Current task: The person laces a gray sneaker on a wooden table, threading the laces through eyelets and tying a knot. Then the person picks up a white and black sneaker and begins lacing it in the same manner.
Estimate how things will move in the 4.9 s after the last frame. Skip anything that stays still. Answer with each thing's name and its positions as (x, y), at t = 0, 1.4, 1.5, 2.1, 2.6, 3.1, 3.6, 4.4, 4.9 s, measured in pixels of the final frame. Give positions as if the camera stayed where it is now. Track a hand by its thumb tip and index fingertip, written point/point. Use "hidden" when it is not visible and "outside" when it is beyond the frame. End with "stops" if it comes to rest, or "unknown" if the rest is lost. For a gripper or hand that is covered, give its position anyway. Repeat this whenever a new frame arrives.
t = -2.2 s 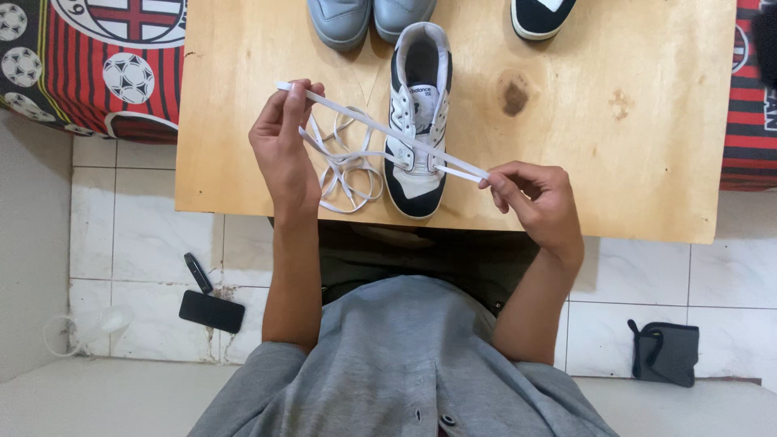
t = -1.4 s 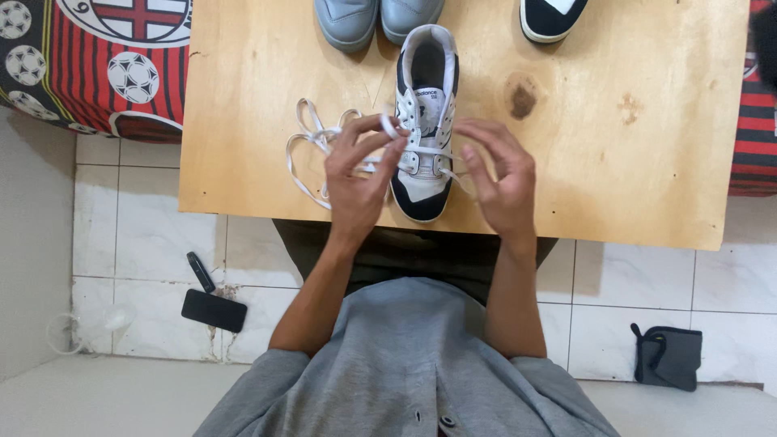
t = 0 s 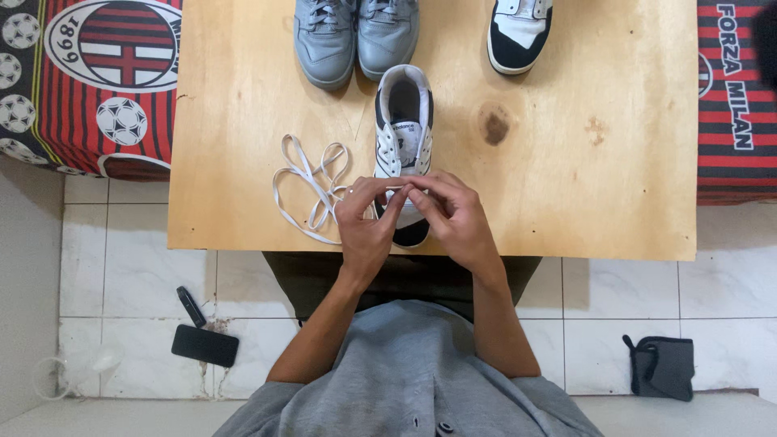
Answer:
left hand: (407, 191)/(404, 179) (404, 195)/(389, 196) (404, 194)/(390, 196) (401, 196)/(389, 188) (400, 195)/(385, 189) (390, 192)/(384, 189) (288, 168)/(287, 168) (287, 163)/(291, 164) (374, 177)/(372, 181)

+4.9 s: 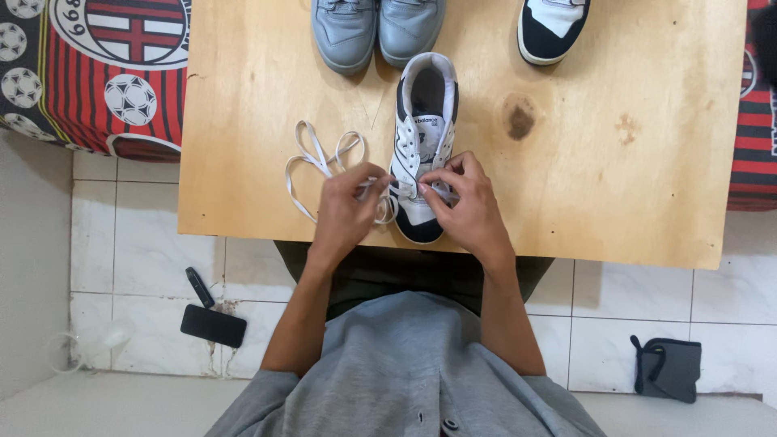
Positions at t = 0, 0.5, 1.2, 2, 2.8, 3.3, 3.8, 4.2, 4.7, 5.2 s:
white shoelace: (346, 174) (342, 172) (361, 179) (342, 174) (353, 180) (344, 183) (360, 183) (350, 186) (342, 179) (336, 181)
left hand: (391, 174)/(388, 177) (403, 183)/(388, 158) (334, 159)/(316, 147) (407, 211)/(400, 202) (392, 206)/(398, 197) (432, 224)/(436, 217) (384, 201)/(383, 167) (395, 228)/(396, 226) (415, 211)/(417, 199) (425, 175)/(423, 167)
right hand: (421, 188)/(423, 180) (417, 207)/(428, 162) (420, 202)/(431, 163) (410, 212)/(409, 190) (494, 191)/(491, 182) (440, 210)/(437, 200) (453, 192)/(444, 191) (468, 181)/(455, 178) (422, 195)/(410, 192) (427, 179)/(448, 170)

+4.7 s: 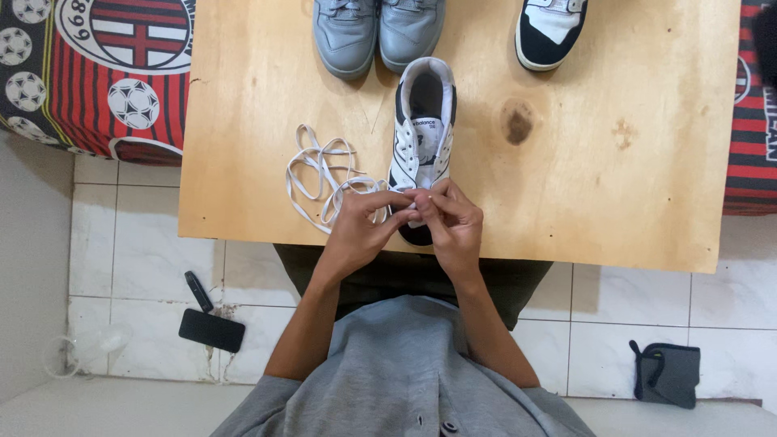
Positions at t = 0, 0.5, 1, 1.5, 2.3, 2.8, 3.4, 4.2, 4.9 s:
left hand: (414, 213)/(416, 202) (423, 178)/(422, 171) (414, 189)/(421, 184) (430, 188)/(434, 179) (427, 185)/(431, 179) (426, 192)/(426, 186) (430, 193)/(426, 186) (413, 187)/(407, 180) (407, 188)/(402, 181)
right hand: (421, 197)/(409, 195) (425, 183)/(446, 173) (438, 182)/(445, 176) (445, 188)/(444, 176) (443, 189)/(442, 180) (475, 170)/(469, 168) (484, 164)/(481, 165) (477, 167)/(474, 170) (449, 174)/(450, 170)

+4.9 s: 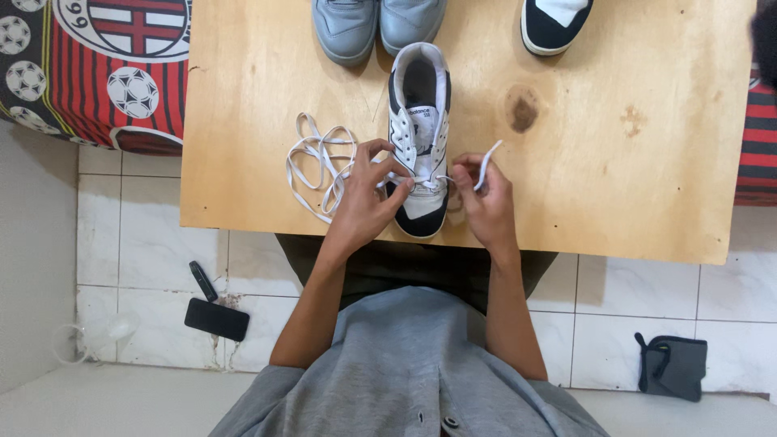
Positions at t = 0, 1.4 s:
right hand: (455, 168)/(456, 165) (495, 155)/(512, 135)

